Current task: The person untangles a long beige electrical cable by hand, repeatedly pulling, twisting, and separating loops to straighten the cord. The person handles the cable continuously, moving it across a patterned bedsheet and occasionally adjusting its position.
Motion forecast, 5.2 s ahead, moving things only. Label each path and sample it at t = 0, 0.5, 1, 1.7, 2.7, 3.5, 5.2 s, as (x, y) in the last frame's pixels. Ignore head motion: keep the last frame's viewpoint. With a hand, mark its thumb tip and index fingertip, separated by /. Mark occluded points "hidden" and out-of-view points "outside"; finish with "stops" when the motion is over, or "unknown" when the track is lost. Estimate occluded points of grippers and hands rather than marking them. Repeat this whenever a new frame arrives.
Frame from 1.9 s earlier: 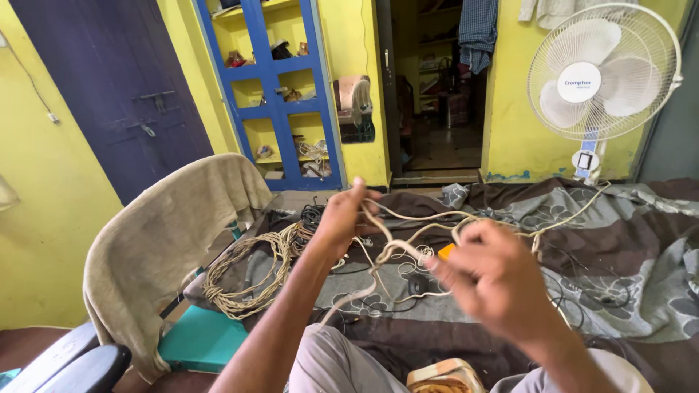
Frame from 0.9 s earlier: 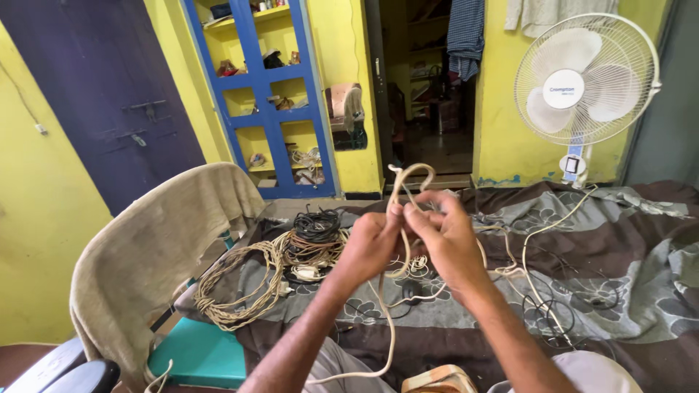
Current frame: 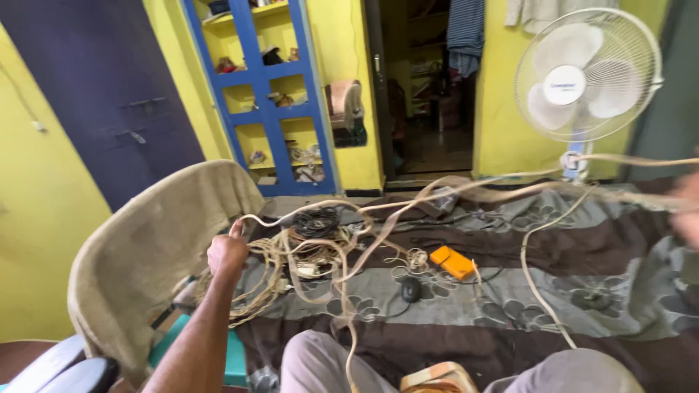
long beige electrical cable: (406, 205) (408, 204) (419, 237) (439, 208) (458, 220) (440, 207) (364, 186)
left hand: (237, 221)/(236, 247) (274, 217)/(250, 229) (389, 204)/(390, 166) (433, 206)/(424, 201) (450, 211)/(446, 214) (417, 190)/(411, 193) (328, 185)/(307, 194)
right hand: (633, 131)/(639, 126) (588, 153)/(622, 169) (441, 225)/(453, 213) (447, 208)/(444, 211) (464, 210)/(468, 217) (447, 203)/(449, 195) (496, 196)/(508, 175)

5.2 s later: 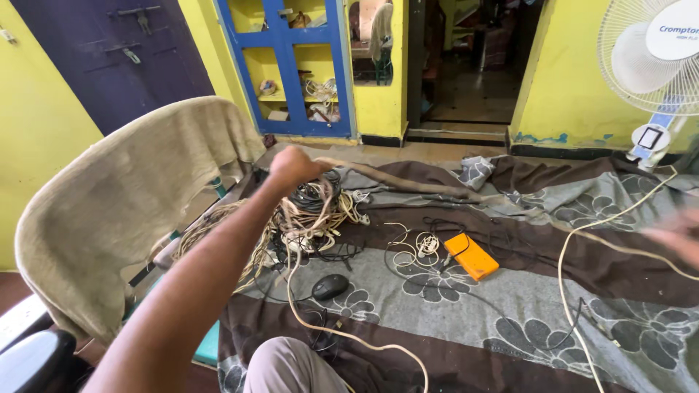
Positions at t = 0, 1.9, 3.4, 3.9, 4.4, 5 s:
long beige electrical cable: (377, 177) (323, 223) (223, 226) (225, 213) (199, 214) (232, 205)
left hand: (328, 164)/(300, 173) (343, 119)/(344, 136) (243, 159)/(237, 169) (214, 96)/(223, 116) (174, 75)/(187, 100) (223, 79)/(231, 99)

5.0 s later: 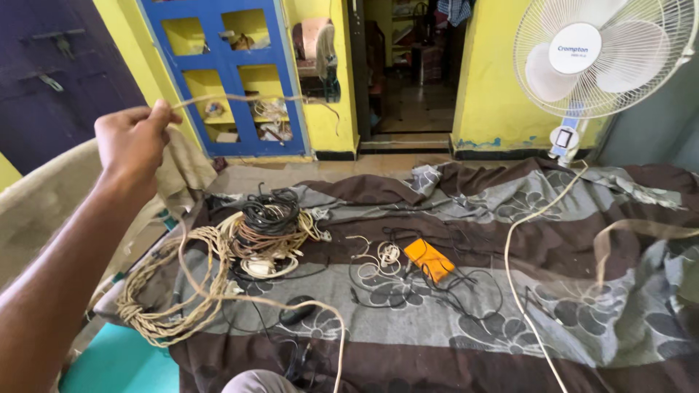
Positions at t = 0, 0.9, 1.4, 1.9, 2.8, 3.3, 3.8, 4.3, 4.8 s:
long beige electrical cable: (183, 231) (342, 173) (347, 225) (384, 212) (447, 241) (460, 255) (437, 259) (446, 254) (444, 261)
left hand: (165, 102)/(175, 122) (321, 174)/(317, 184) (321, 223)/(318, 239) (295, 222)/(301, 239) (439, 248)/(420, 262) (443, 277)/(436, 279) (435, 257)/(431, 261) (448, 254)/(446, 256) (444, 256)/(437, 259)
right hand: (582, 148)/(579, 129) (459, 249)/(508, 222) (488, 224)/(537, 201) (470, 234)/(476, 241) (466, 242)/(477, 246) (474, 243)/(484, 237) (443, 263)/(447, 255) (458, 257)/(463, 264) (457, 267)/(451, 268)

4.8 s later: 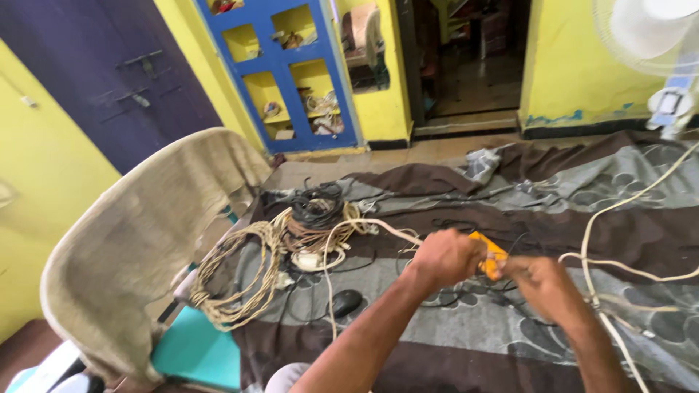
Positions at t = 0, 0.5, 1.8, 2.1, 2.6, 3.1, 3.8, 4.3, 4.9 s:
long beige electrical cable: (491, 262) (536, 256) (521, 236) (523, 248) (526, 254) (532, 255) (554, 262) (540, 257) (560, 247)
left hand: (489, 258)/(482, 260) (535, 253)/(528, 258) (498, 228)/(487, 232) (501, 245)/(483, 248) (526, 255)/(499, 266) (515, 254)/(494, 254) (553, 261)/(530, 259) (519, 260)/(504, 266) (557, 250)/(541, 252)
right hand: (509, 269)/(502, 269) (548, 256)/(548, 260) (550, 252)/(562, 262) (561, 252)/(585, 269) (534, 256)/(548, 258) (561, 264)/(569, 261) (559, 260)/(570, 260) (581, 269)/(577, 279) (582, 252)/(568, 261)

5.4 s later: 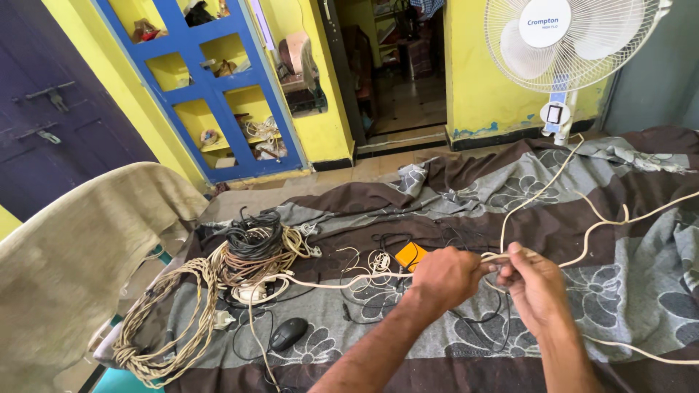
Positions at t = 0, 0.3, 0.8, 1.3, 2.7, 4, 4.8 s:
long beige electrical cable: (489, 259) (431, 275) (454, 280) (453, 274) (465, 279) (450, 267) (362, 194)
left hand: (492, 267)/(477, 272) (501, 276)/(494, 275) (530, 283)/(528, 286) (534, 280)/(532, 280) (446, 284)/(424, 290) (442, 277)/(417, 286) (296, 221)/(250, 224)
right hand: (517, 248)/(506, 259) (532, 253)/(507, 254) (559, 261)/(542, 271) (568, 254)/(548, 266) (581, 249)/(556, 263) (496, 250)/(485, 255) (490, 143)/(475, 155)

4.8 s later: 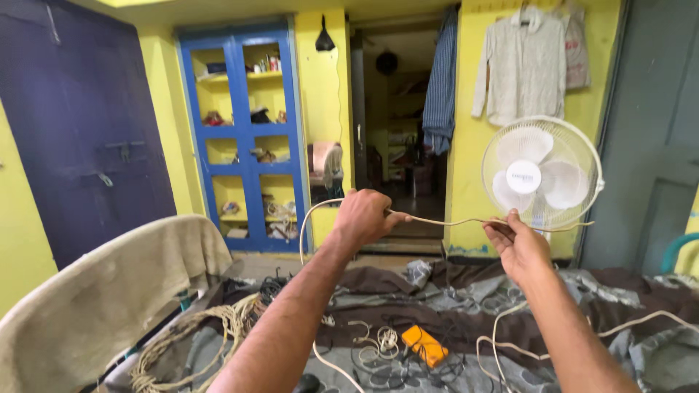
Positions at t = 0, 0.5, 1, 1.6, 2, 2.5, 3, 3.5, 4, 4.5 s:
long beige electrical cable: (437, 223) (427, 192) (422, 148) (435, 162) (439, 218) (452, 204) (456, 202) (460, 208) (460, 182) (449, 201)
left hand: (410, 221)/(379, 220) (411, 193)/(378, 198) (398, 145)/(364, 154) (409, 154)/(374, 153) (415, 213)/(384, 218) (428, 206)/(393, 219) (427, 207)/(391, 214) (429, 206)/(390, 212) (425, 194)/(387, 211) (416, 206)/(373, 219)
right hand: (512, 212)/(503, 218) (483, 179)/(516, 176) (464, 137)/(494, 145) (471, 161)/(500, 190) (473, 216)/(494, 217) (492, 204)/(517, 219) (500, 207)/(509, 223) (505, 212)/(514, 224) (537, 171)/(537, 194) (511, 190)/(527, 217)

